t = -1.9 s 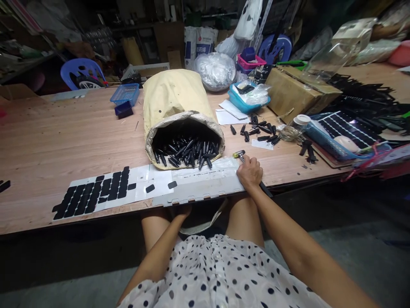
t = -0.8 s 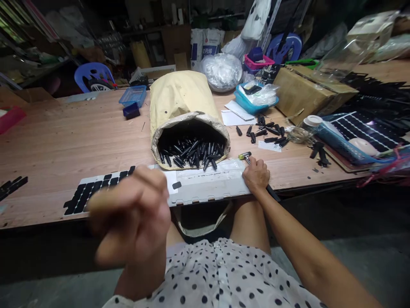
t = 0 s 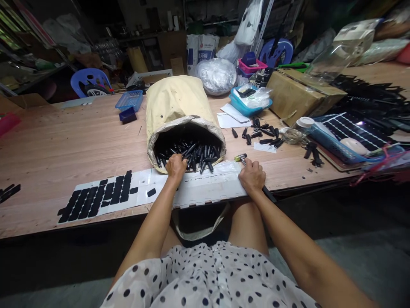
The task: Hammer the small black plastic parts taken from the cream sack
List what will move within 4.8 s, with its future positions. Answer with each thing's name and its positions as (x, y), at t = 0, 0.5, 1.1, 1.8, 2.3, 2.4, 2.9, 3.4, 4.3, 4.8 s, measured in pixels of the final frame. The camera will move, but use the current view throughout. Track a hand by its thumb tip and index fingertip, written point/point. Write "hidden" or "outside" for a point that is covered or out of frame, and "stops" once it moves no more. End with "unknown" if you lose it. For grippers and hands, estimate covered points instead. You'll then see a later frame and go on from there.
small hammer with yellow tip and black handle: (245, 163) (244, 162) (235, 177) (228, 182) (246, 161) stops
small black plastic part: (189, 151) (220, 177) (221, 177) (220, 177) (222, 176) (222, 175) (210, 221) hidden hidden hidden
left hand: (184, 159)/(183, 159) (218, 181)/(218, 178) (218, 180)/(219, 177) (219, 179)/(219, 177) (220, 180)/(219, 178) (220, 179)/(219, 177) (209, 225)/(210, 222) unknown
right hand: (244, 167)/(245, 161) (244, 167)/(244, 160) (239, 180)/(232, 171) (232, 184)/(224, 176) (246, 166)/(244, 160) (245, 166)/(244, 160) stops

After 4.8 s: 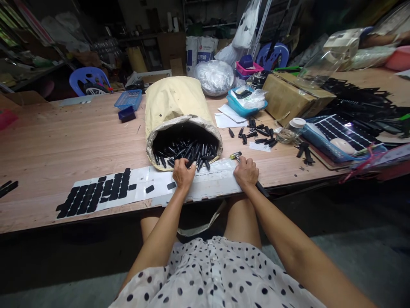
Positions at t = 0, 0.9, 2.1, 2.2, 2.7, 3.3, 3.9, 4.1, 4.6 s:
small black plastic part: (190, 161) (217, 174) (219, 174) (219, 174) hidden hidden hidden hidden hidden
small black plastic part: hidden hidden hidden hidden hidden hidden (193, 161) (215, 175) (216, 174)
left hand: (192, 166)/(191, 163) (215, 177)/(216, 173) (216, 176)/(217, 174) (217, 178)/(218, 176) (196, 210)/(199, 208) (188, 166)/(190, 167) (189, 164)/(190, 161) (210, 178)/(212, 175) (215, 177)/(216, 174)

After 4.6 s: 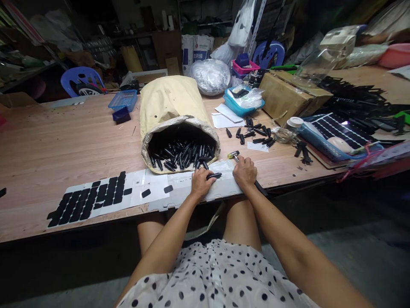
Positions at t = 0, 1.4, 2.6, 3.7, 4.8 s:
small hammer with yellow tip and black handle: (238, 160) (240, 160) (237, 159) (235, 159) (226, 177)
small black plastic part: (214, 175) (216, 176) (198, 219) hidden hidden
left hand: (213, 178)/(214, 175) (218, 179)/(216, 177) (203, 226)/(205, 224) (206, 176)/(207, 174) (212, 177)/(213, 174)
right hand: (238, 163)/(237, 158) (241, 163)/(238, 158) (237, 163)/(237, 158) (235, 162)/(235, 158) (228, 180)/(221, 173)

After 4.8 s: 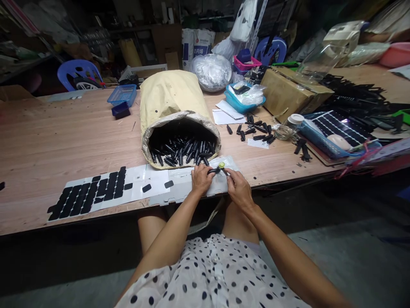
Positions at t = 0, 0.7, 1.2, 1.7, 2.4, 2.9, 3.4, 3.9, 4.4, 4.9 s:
small hammer with yellow tip and black handle: (226, 173) (239, 157) (239, 156) (238, 157) (236, 156) (235, 157) (236, 157) (236, 156) (236, 157) (239, 159)
small black plastic part: (214, 171) (215, 171) (222, 211) hidden hidden hidden hidden hidden hidden hidden
left hand: (212, 173)/(213, 170) (215, 174)/(214, 172) (218, 211)/(220, 206) unknown
right hand: (228, 176)/(221, 169) (240, 160)/(237, 155) (238, 160)/(238, 155) (238, 161)/(238, 156) (236, 160)/(236, 155) (236, 160)/(236, 155) (236, 161)/(236, 155) (236, 161)/(237, 155) (236, 161)/(237, 155) (240, 163)/(236, 156)

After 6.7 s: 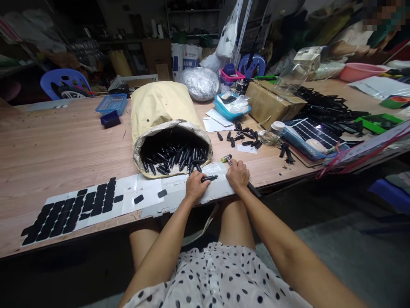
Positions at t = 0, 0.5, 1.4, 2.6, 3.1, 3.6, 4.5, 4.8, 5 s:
small hammer with yellow tip and black handle: (230, 163) (230, 162) (231, 162) (229, 163) (229, 163) (220, 179) (231, 164) stops
small black plastic part: hidden hidden hidden (195, 176) (205, 178) (208, 178) (209, 179) (224, 205) (208, 225)
right hand: (231, 167)/(230, 162) (231, 167)/(230, 161) (231, 167)/(231, 161) (230, 167)/(230, 161) (231, 167)/(228, 160) (223, 183)/(216, 175) (232, 168)/(230, 163) stops

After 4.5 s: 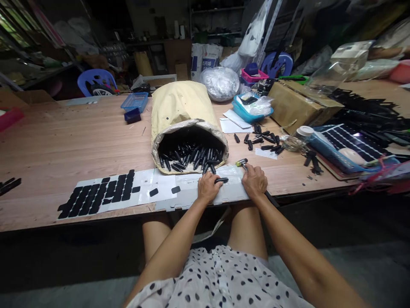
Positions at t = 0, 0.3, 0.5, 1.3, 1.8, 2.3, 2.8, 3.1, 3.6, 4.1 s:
small hammer with yellow tip and black handle: (245, 167) (245, 167) (245, 166) (245, 167) (244, 167) (243, 166) (241, 173) (232, 180) (238, 174) (248, 163)
small black plastic part: (221, 180) (235, 208) (217, 227) hidden hidden hidden hidden hidden hidden hidden
left hand: (220, 181)/(220, 179) (231, 212)/(232, 206) (217, 229)/(218, 226) (217, 210)/(220, 210) (202, 170)/(201, 169) (218, 182)/(218, 179) (217, 181)/(218, 178) (217, 181)/(218, 178) (222, 182)/(221, 179) (223, 182)/(221, 179)
right hand: (247, 171)/(244, 165) (246, 171)/(245, 165) (246, 171)/(245, 166) (245, 171)/(245, 166) (244, 171)/(244, 165) (243, 171)/(243, 165) (244, 177)/(238, 168) (236, 184)/(228, 176) (240, 179)/(235, 171) (247, 167)/(247, 162)

